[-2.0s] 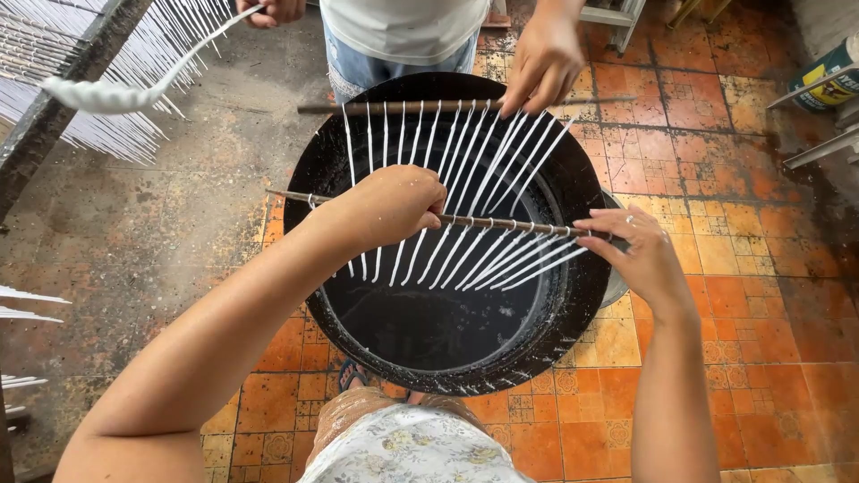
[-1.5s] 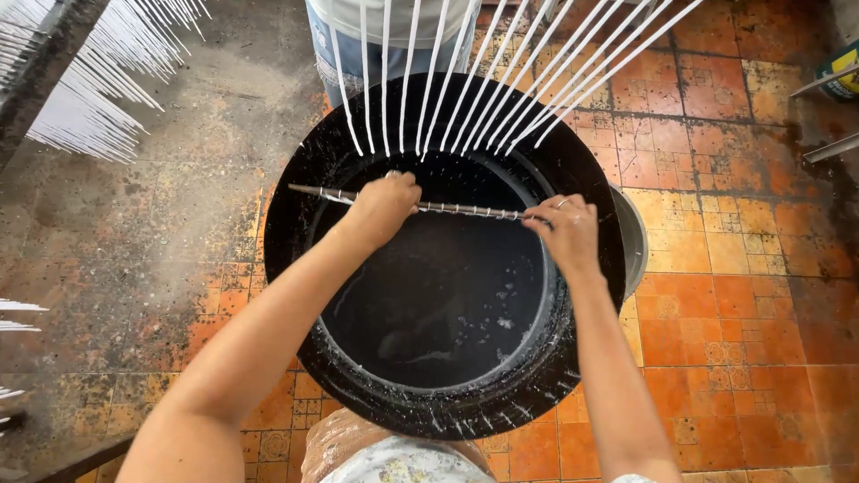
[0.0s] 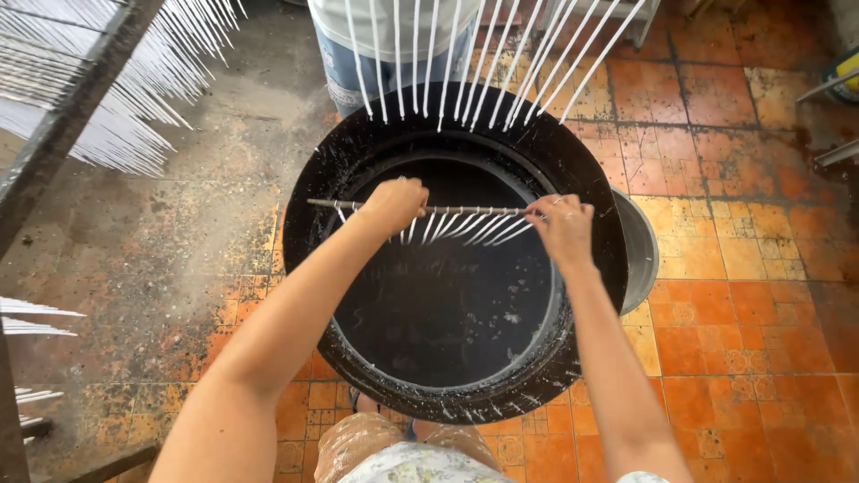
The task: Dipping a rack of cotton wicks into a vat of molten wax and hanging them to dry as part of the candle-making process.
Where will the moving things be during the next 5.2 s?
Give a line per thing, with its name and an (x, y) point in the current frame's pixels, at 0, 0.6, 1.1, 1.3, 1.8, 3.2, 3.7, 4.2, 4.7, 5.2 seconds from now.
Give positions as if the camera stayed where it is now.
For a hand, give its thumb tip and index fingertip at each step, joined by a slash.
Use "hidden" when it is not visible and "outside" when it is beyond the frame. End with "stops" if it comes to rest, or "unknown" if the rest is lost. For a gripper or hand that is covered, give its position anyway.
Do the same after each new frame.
wooden rod with wax-coated wicks: (432, 209) (460, 220) (449, 248) (455, 252) (470, 251) (435, 247) (433, 239) (439, 253) (454, 257) (463, 254)
left hand: (421, 216)/(415, 207) (423, 225)/(418, 219) (413, 246)/(407, 241) (408, 247)/(404, 228) (419, 255)/(415, 233) (425, 254)/(421, 248) (426, 244)/(419, 237) (432, 257)/(427, 249) (443, 260)/(440, 250) (450, 263)/(447, 253)
right hand: (528, 218)/(532, 213) (534, 242)/(541, 215) (527, 259)/(529, 252) (530, 260)/(533, 255) (543, 263)/(547, 257) (537, 307)/(540, 298) (581, 286)/(595, 271) (561, 284)/(564, 249) (566, 279)/(578, 247) (570, 276)/(574, 278)

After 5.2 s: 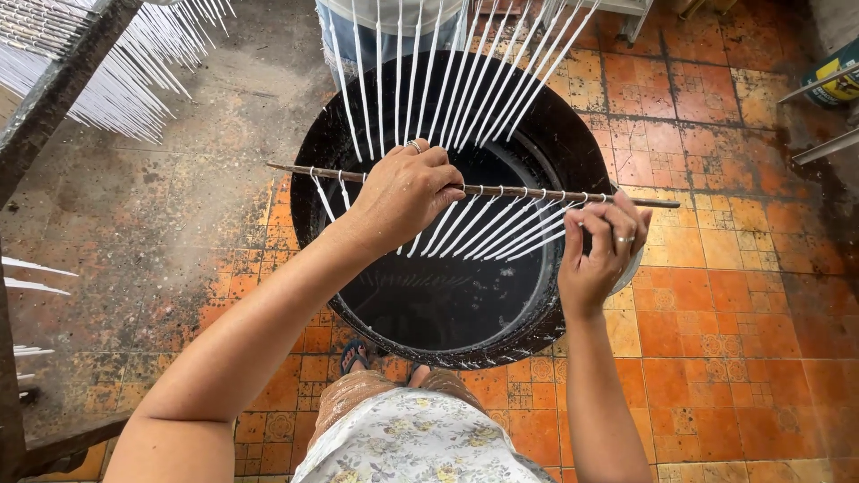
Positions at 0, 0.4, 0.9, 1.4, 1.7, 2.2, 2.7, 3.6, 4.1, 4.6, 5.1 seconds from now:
wooden rod with wax-coated wicks: (472, 189) (452, 149) (432, 199) (428, 224) (433, 203) (460, 165) (489, 180) (466, 206) (470, 206) (486, 220) (487, 229)
left hand: (462, 192)/(460, 184) (444, 151)/(441, 148) (427, 203)/(424, 200) (421, 229)/(419, 225) (426, 207)/(423, 205) (452, 170)/(441, 167) (475, 183)/(465, 179) (339, 193)/(339, 189) (347, 195)/(347, 193) (468, 216)/(467, 215) (477, 236)/(478, 223)
right hand: (569, 214)/(573, 216) (510, 275)/(508, 267) (495, 293)/(493, 282) (486, 301)/(485, 299) (495, 282)/(501, 254) (499, 187)/(503, 160) (525, 192)/(523, 177) (530, 212)/(525, 205) (531, 211)/(525, 203) (523, 225)/(517, 216) (518, 234)/(517, 225)

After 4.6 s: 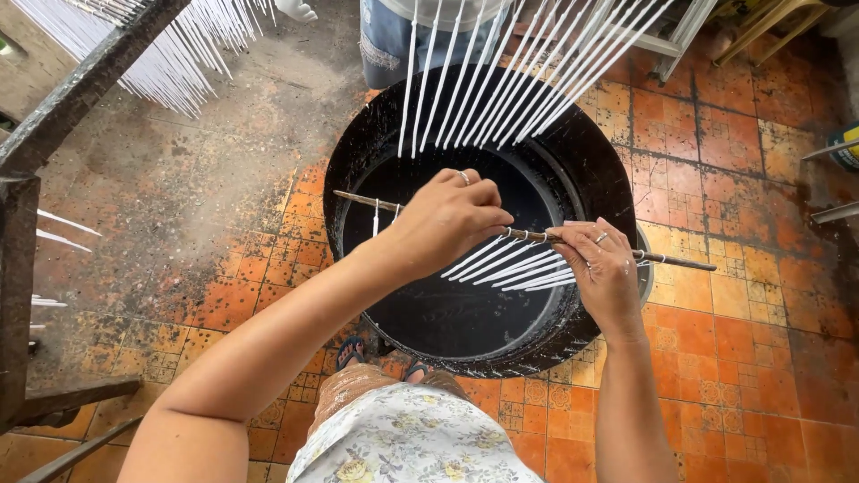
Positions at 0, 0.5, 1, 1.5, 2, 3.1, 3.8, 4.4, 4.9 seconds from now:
wooden rod with wax-coated wicks: (521, 233) (519, 243) (521, 245) (517, 247) (515, 247) (503, 270) (502, 268) stops
left hand: (506, 227)/(504, 226) (508, 248)/(510, 236) (499, 247)/(497, 235) (497, 243)/(494, 236) (501, 240)/(492, 237) (480, 270)/(481, 266) (485, 271)/(472, 270) (481, 265)/(481, 259) (485, 266)/(487, 259)
right hand: (555, 243)/(550, 234) (549, 252)/(549, 242) (556, 254)/(551, 244) (534, 260)/(535, 243) (536, 260)/(538, 245) (531, 280)/(535, 270) (528, 336)/(538, 357) (514, 330)/(515, 363) (507, 343)/(513, 335)

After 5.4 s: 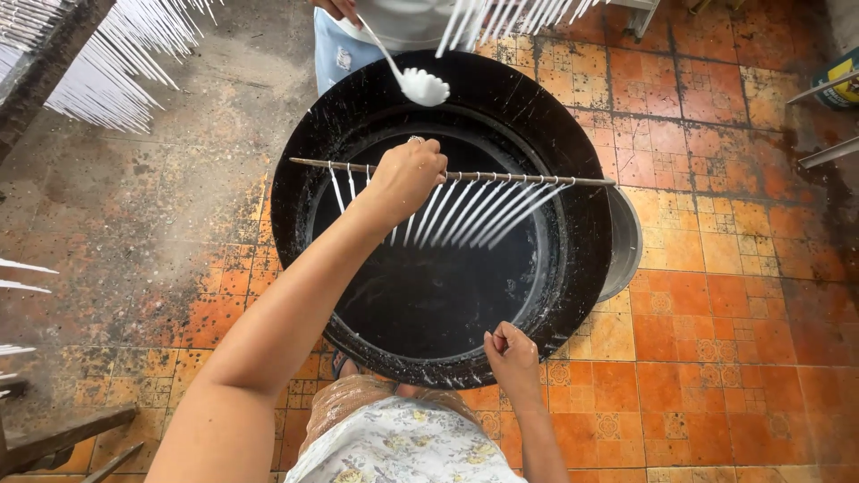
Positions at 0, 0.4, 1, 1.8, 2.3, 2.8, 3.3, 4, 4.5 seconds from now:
wooden rod with wax-coated wicks: (451, 174) (441, 201) (433, 252) (448, 222) (468, 195) (482, 176) (475, 211) (450, 224) (447, 229)
left hand: (443, 177)/(428, 181) (428, 204)/(421, 209) (414, 257)/(422, 253) (434, 229)/(430, 221) (452, 201)/(444, 196) (469, 185)/(445, 167) (465, 217)/(446, 207) (440, 231)/(433, 225) (439, 235)/(432, 231)
right hand: (488, 336)/(505, 352) (477, 302)/(491, 277) (456, 302)/(460, 285) (485, 237)/(485, 222) (510, 208)/(509, 191) (534, 198)/(534, 175) (511, 234)/(524, 200) (550, 308)/(552, 292) (553, 319)/(553, 307)

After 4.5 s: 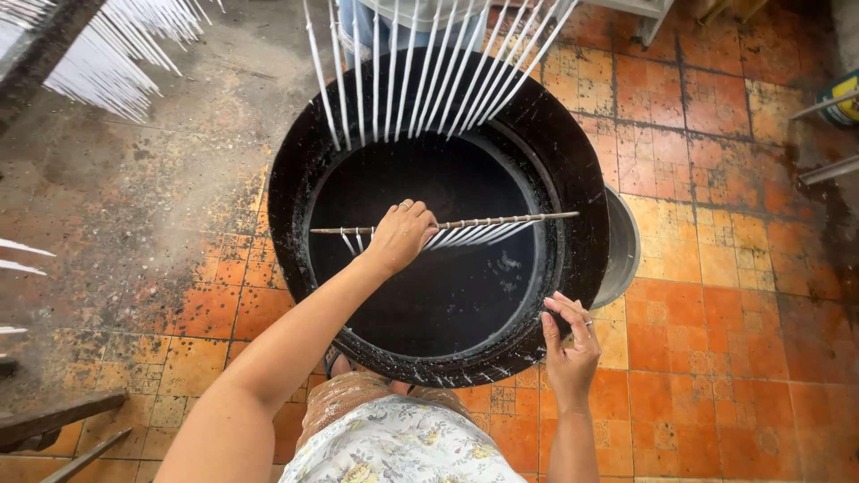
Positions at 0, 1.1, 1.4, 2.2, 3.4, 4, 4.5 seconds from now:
wooden rod with wax-coated wicks: (444, 224) (492, 220) (494, 231) (484, 201) outside outside outside
left hand: (436, 229)/(429, 225) (482, 233)/(467, 223) (490, 246)/(473, 232) (477, 223)/(460, 212) unknown
right hand: (545, 316)/(545, 305) (489, 240)/(491, 213) (509, 249)/(503, 236) (521, 283)/(559, 239) (67, 354)/(76, 335) (16, 154)/(24, 161) outside

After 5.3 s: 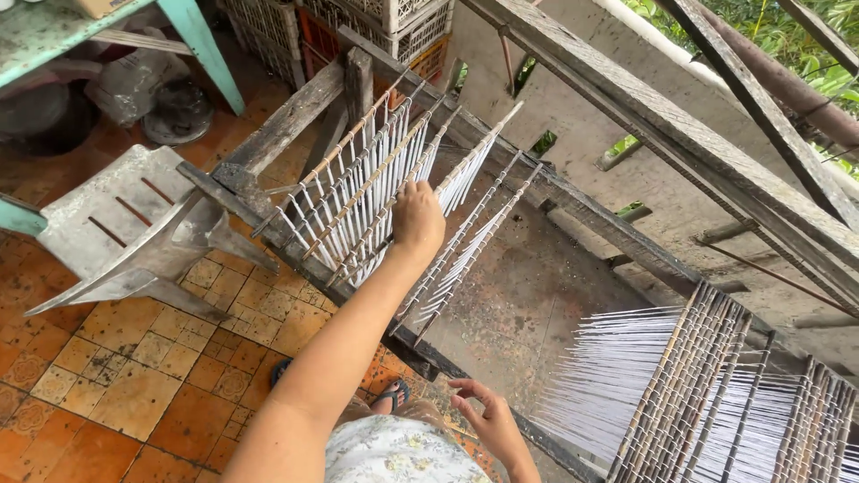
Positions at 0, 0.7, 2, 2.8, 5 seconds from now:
wooden rod with wax-coated wicks: (425, 192) (418, 215) (428, 212) (428, 212) hidden
left hand: (433, 196)/(424, 191) (418, 214)/(412, 213) (286, 220)/(292, 223) (378, 236)/(382, 235) unknown
right hand: (452, 395)/(444, 386) (464, 380)/(456, 372) (390, 308)/(391, 327) (451, 301)/(454, 286) outside

